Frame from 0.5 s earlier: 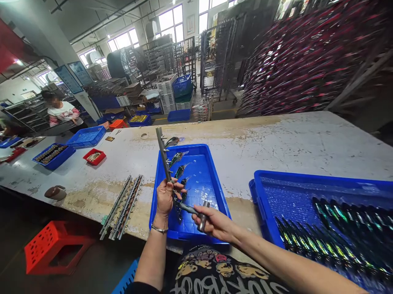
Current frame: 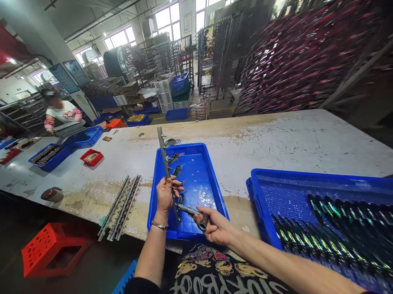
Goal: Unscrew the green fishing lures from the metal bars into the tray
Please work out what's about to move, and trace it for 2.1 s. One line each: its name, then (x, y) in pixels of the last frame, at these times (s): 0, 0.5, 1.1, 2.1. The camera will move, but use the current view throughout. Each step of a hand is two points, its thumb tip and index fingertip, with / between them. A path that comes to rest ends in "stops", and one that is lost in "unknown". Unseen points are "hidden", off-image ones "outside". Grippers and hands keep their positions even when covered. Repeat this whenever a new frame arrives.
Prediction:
T-shaped metal socket wrench: (195, 214) (200, 216) (194, 223) (220, 209)
left hand: (170, 179)/(174, 178) (166, 176)/(171, 176) (166, 166)/(170, 172) (167, 172)/(171, 175)
right hand: (194, 208)/(195, 213) (196, 212)/(196, 216) (198, 229)/(189, 224) (219, 213)/(213, 207)

